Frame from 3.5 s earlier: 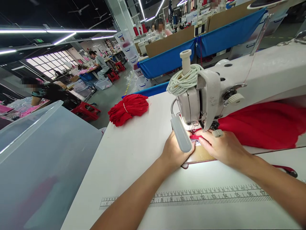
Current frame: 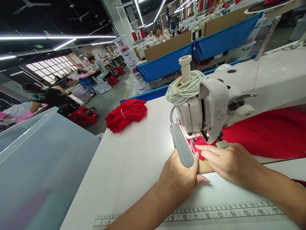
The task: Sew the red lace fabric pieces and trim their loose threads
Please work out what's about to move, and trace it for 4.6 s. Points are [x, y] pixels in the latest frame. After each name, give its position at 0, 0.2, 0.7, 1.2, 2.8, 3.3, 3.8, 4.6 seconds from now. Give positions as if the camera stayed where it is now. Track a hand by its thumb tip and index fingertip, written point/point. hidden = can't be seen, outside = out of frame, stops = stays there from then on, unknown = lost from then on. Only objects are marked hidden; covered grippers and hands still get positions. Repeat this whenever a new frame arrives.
right hand: [213, 153]/[203, 157] [213, 154]/[208, 159] stops

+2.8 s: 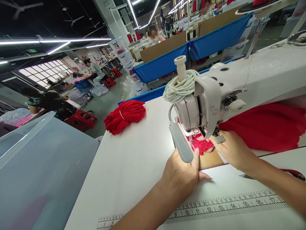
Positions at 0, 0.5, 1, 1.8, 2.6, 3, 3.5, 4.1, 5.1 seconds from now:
red lace-edged fabric piece: [202, 145] [198, 145] [197, 143] [198, 142] [198, 141] stops
left hand: [212, 180]/[197, 148] [214, 179]/[196, 149] [213, 179]/[196, 149] [212, 175]/[198, 149] [210, 175]/[195, 150] [189, 145]/[190, 150] [191, 146]/[194, 148] unknown

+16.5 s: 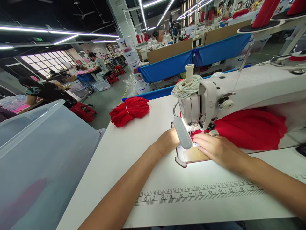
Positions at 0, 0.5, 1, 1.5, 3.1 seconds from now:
left hand: [184, 136]/[184, 141] [187, 136]/[188, 137] [188, 135]/[193, 137] [188, 141]/[192, 141] [187, 147]/[192, 146]
right hand: [203, 144]/[194, 146] [198, 137]/[197, 142] [197, 136]/[198, 140] [198, 137]/[196, 142] [204, 143]/[198, 146]

